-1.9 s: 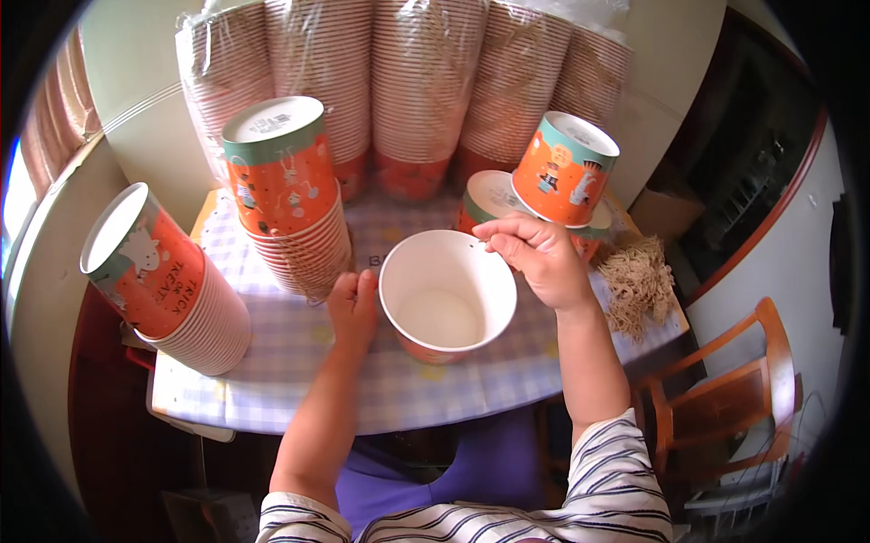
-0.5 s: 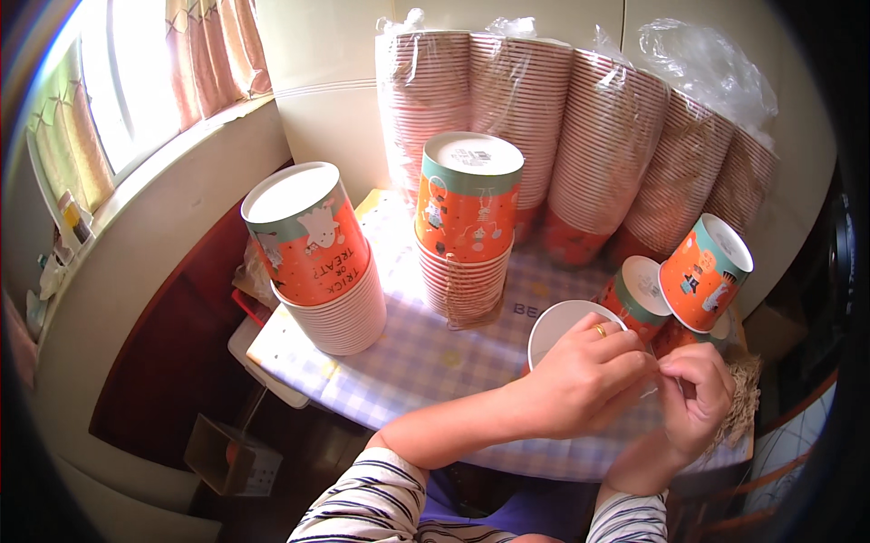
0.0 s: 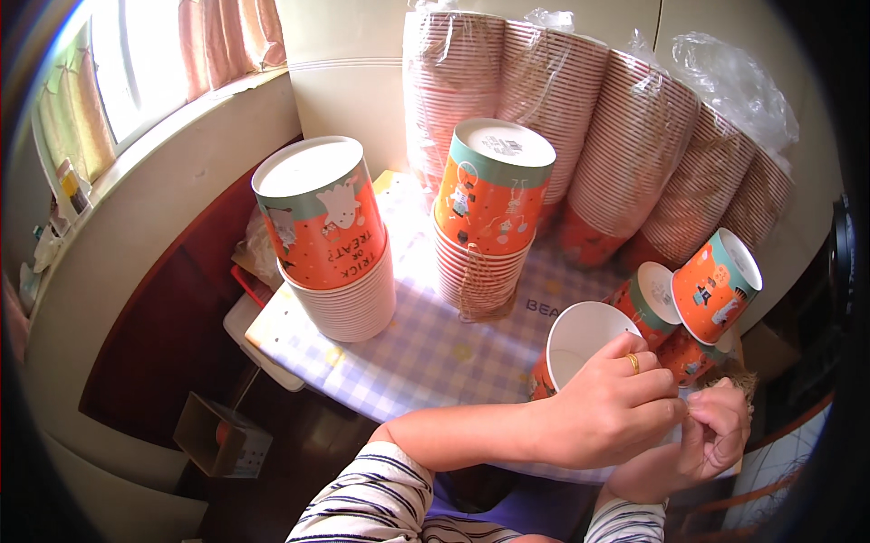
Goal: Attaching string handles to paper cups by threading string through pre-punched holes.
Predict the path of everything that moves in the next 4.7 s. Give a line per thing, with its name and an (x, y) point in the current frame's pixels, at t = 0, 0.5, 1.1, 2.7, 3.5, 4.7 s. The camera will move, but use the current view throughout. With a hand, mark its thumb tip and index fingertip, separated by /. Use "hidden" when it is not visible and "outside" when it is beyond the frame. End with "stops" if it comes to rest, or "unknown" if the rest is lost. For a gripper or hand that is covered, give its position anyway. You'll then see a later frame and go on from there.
piece of beige twine: (684, 402) hidden hidden hidden hidden (658, 357)
left hand: (660, 416)/(675, 405) (648, 424)/(652, 413) (641, 374)/(645, 370) (654, 383)/(665, 378) (633, 386)/(644, 380) (637, 357)/(648, 353)
right hand: (684, 409)/(697, 407) (680, 405)/(686, 408) (589, 535)/(591, 533) (572, 527)/(603, 526) (652, 446)/(664, 440) (659, 362)/(670, 352)

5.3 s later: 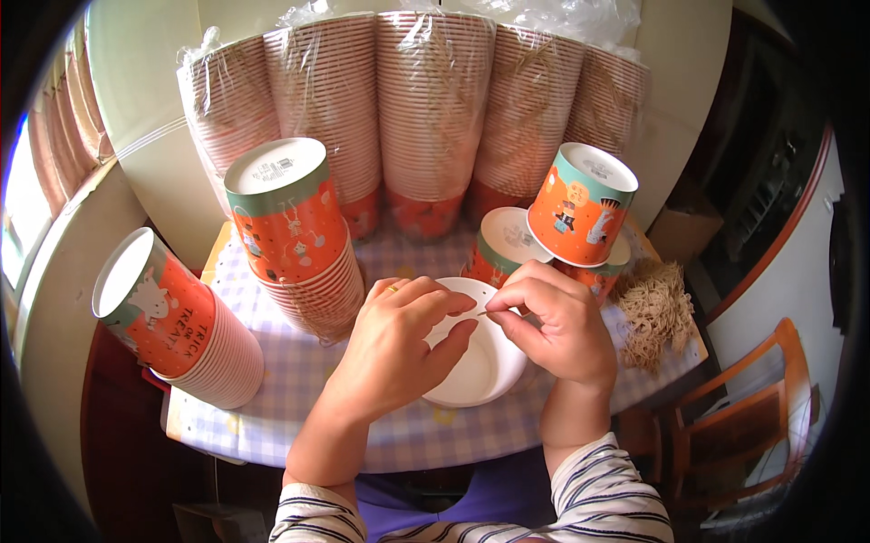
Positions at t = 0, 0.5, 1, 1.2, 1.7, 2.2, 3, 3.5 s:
piece of beige twine: (481, 314) (484, 320) (526, 355) (533, 358) (513, 342) (551, 319) (608, 323) (570, 318)
left hand: (469, 327)/(467, 310) (470, 329)/(470, 320) outside/(507, 532) outside/(500, 506) (541, 509)/(543, 448) (509, 429)/(506, 393) (401, 542)/(404, 517) outside/(387, 530)
right hand: (500, 313)/(497, 303) (499, 321)/(496, 313) (530, 339)/(537, 329) (538, 335)/(545, 327) (519, 325)/(524, 320) (588, 257)/(581, 229) (659, 243)/(653, 210) (620, 259)/(609, 228)

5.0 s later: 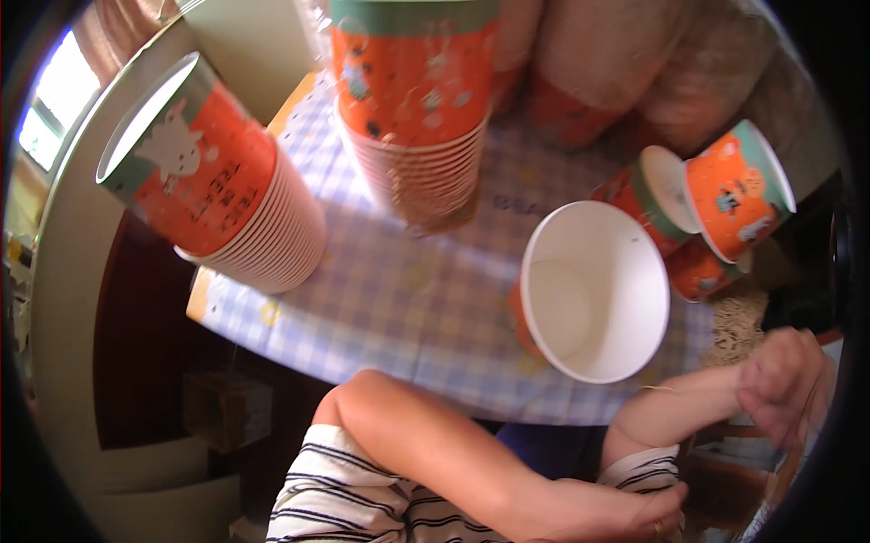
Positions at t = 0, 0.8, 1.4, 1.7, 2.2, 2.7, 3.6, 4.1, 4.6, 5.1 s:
orange paper cup with white inside: (590, 292) (567, 283) (569, 279) (571, 284) (577, 285) (578, 283) (589, 277) (588, 251) (590, 245) (587, 227)
piece of beige twine: (688, 390) (701, 240) (635, 379) (562, 226) (556, 219) (554, 216) (548, 301) (529, 294) (522, 282) (538, 290)
left hand: (669, 515)/(680, 534) (574, 214)/(585, 196) (524, 208)/(533, 210) (528, 219)/(536, 211) (533, 218)/(540, 209) (535, 219)/(540, 209) (511, 216)/(511, 223) (487, 276)/(484, 285) (494, 296)/(502, 300) (525, 309)/(527, 312)
right hand: (786, 435)/(795, 428) (703, 243)/(703, 246) (600, 245)/(600, 238) (572, 230)/(569, 231) (569, 219)/(568, 221) (567, 217)/(568, 221) (568, 387)/(560, 367) (517, 341)/(518, 335) (506, 339)/(507, 330) (531, 323)/(540, 314)

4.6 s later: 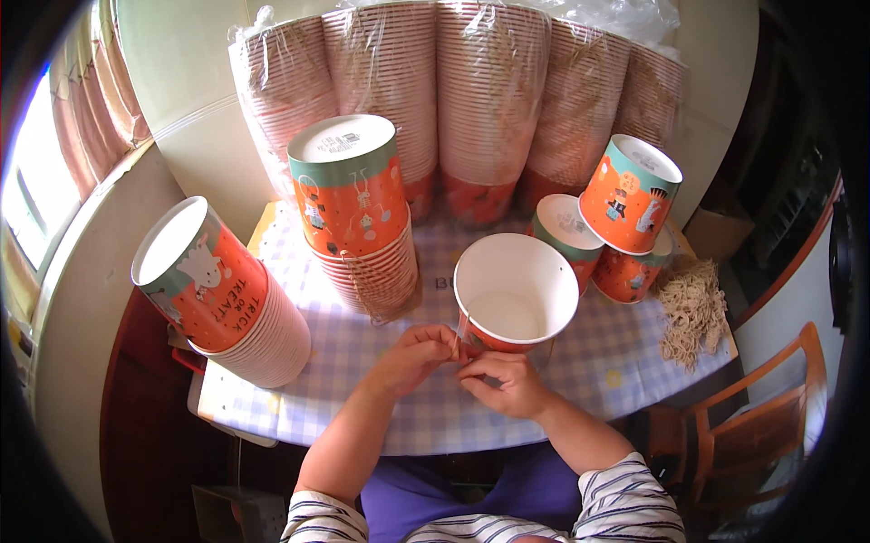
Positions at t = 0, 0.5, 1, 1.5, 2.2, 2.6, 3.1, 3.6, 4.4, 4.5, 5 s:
orange paper cup with white inside: (514, 293) (509, 281) (505, 280) (504, 280) (488, 279) (488, 278) (487, 276) stops
piece of beige twine: (464, 335) (479, 339) (481, 340) (479, 339) (480, 335) (474, 340) (475, 336) (475, 337) (482, 332) stops
left hand: (445, 352)/(452, 353) (473, 356)/(477, 358) (479, 358)/(480, 358) (469, 356)/(470, 334) (470, 350)/(478, 333) (473, 351)/(474, 338) (473, 348)/(477, 345) (476, 349)/(481, 348) (478, 352)/(477, 342) stops
right hand: (465, 381)/(463, 375) (480, 363)/(486, 355) (482, 354)/(489, 350) (483, 360)/(487, 354) (480, 368)/(483, 361) (486, 354)/(490, 349) (488, 342)/(487, 335) (481, 350)/(477, 343) (495, 339)/(484, 338) stops

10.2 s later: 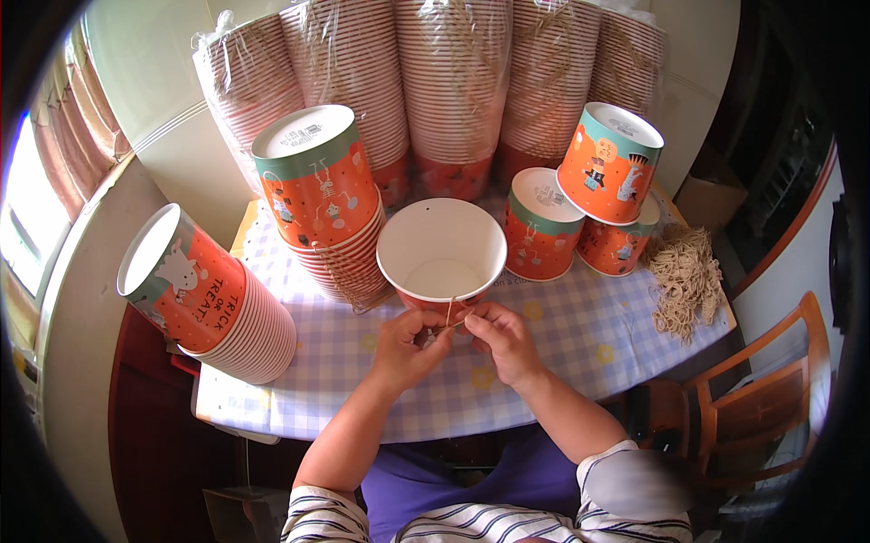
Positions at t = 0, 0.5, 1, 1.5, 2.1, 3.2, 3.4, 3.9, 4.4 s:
piece of beige twine: (451, 319) (451, 317) (447, 317) (447, 315) (450, 316) (455, 316) (455, 315) (459, 333) (465, 339)
left hand: (448, 331)/(446, 323) (448, 335)/(445, 328) (441, 334)/(438, 323) (437, 328)/(440, 322) (438, 329)/(439, 330) (446, 343)/(445, 347) (446, 346)/(445, 349) (454, 368)/(450, 367) (459, 373)/(456, 370)
right hand: (470, 315)/(459, 319) (466, 321)/(457, 319) (457, 317)/(453, 318) (459, 318)/(453, 321) (459, 318)/(456, 320) (451, 337)/(450, 333) (450, 333)/(448, 330) (461, 305)/(457, 309) (460, 302)/(458, 309)

